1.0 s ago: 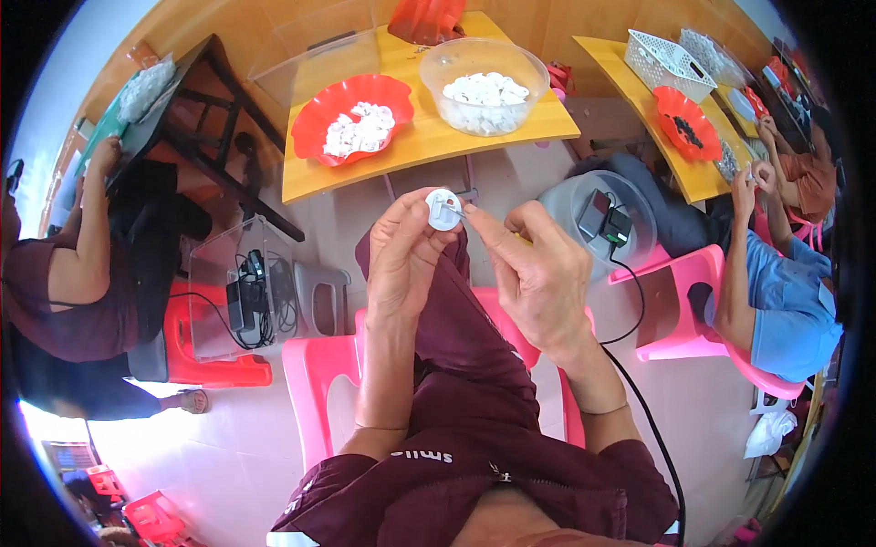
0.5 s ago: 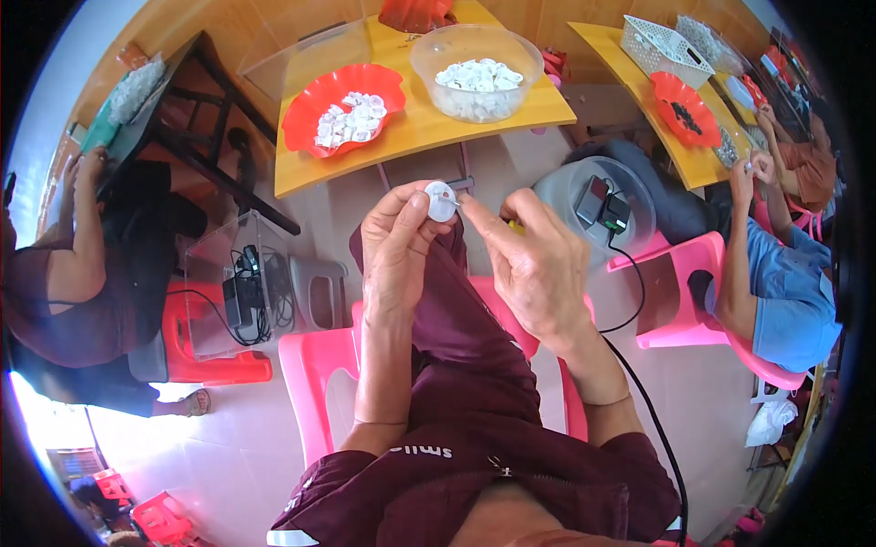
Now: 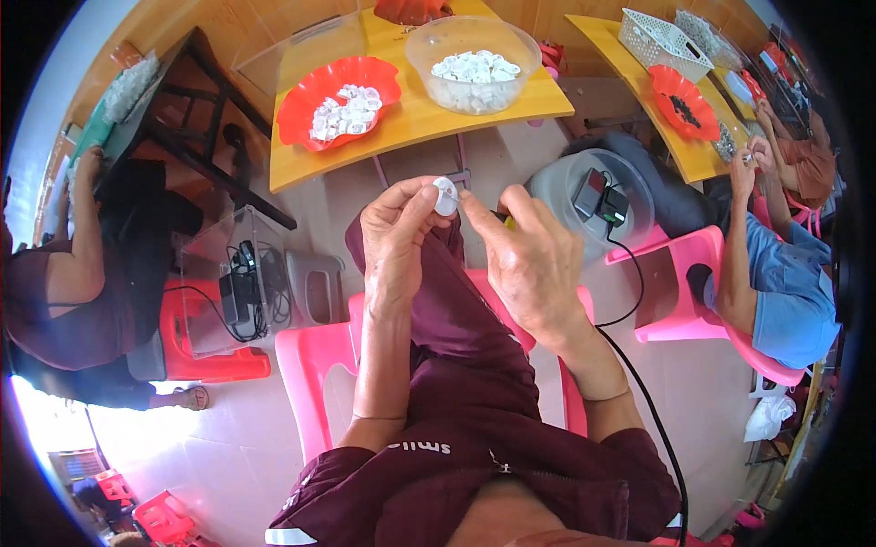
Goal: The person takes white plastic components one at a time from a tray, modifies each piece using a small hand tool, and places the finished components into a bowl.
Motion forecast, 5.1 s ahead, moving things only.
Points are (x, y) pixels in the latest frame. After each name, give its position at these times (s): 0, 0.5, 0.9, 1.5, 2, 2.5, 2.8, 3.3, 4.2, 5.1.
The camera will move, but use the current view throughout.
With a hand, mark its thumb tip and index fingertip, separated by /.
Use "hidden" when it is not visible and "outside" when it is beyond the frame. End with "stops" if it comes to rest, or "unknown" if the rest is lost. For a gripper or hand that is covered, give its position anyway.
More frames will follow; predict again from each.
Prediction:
round white plastic component: (445, 196) (449, 197) (454, 201) (456, 204) (462, 203) (463, 206) (464, 210) (464, 216) (462, 223) (465, 215)
small yellow-handled metal tool: (495, 213) (509, 231) (508, 223) (503, 224) (515, 231) (514, 221) (513, 223) (513, 223) (512, 227) (520, 220)
left hand: (430, 189)/(441, 181) (429, 186)/(445, 182) (432, 190)/(448, 187) (443, 194)/(451, 190) (450, 195)/(459, 186) (445, 195)/(462, 185) (454, 197)/(466, 188) (456, 201)/(468, 198) (458, 202)/(474, 211) (450, 196)/(474, 204)
right hand: (493, 234)/(475, 200) (504, 251)/(489, 216) (506, 242)/(485, 206) (498, 240)/(488, 209) (515, 251)/(500, 220) (515, 241)/(497, 207) (510, 243)/(497, 211) (510, 240)/(503, 218) (513, 244)/(498, 223) (518, 230)/(509, 211)

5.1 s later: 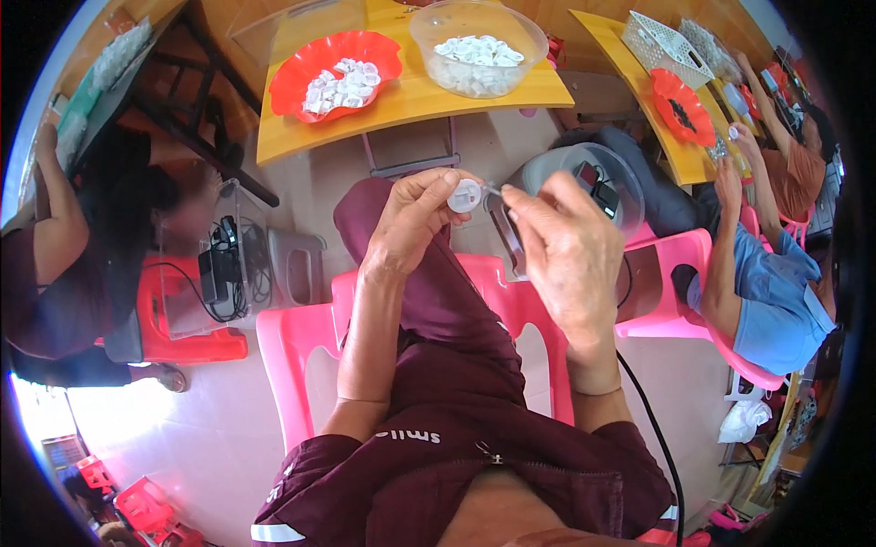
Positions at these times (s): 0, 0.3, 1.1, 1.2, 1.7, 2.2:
small yellow-handled metal tool: (526, 204) (524, 195) (518, 207) (518, 209) (514, 214) (508, 210)
right hand: (523, 214)/(515, 194) (522, 206)/(515, 184) (514, 219)/(505, 197) (515, 219)/(505, 199) (505, 218)/(501, 207) (502, 219)/(494, 210)

